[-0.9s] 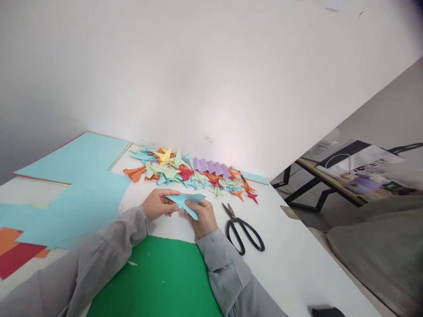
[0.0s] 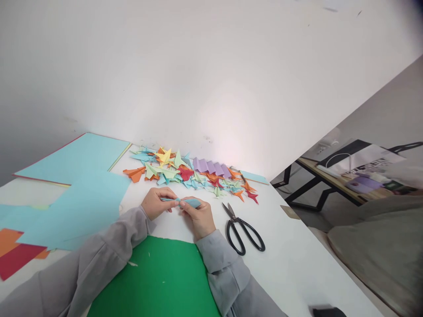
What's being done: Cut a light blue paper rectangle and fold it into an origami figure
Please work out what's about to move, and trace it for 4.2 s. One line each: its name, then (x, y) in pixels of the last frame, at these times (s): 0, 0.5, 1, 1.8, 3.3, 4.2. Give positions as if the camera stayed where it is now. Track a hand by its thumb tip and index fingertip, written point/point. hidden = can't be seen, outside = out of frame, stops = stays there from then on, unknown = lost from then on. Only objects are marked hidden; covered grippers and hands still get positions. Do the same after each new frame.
folded light blue paper: (188, 203) (189, 203) (188, 204) (186, 203) (179, 223) (183, 213)
left hand: (182, 205)/(179, 202) (183, 203)/(181, 202) (182, 203)/(177, 203) (180, 200)/(177, 188) (182, 199)/(178, 201) (186, 209)/(179, 203)
right hand: (180, 201)/(180, 202) (180, 201)/(180, 203) (182, 201)/(181, 202) (180, 203)/(183, 202) (175, 211)/(180, 216) (184, 200)/(187, 208)

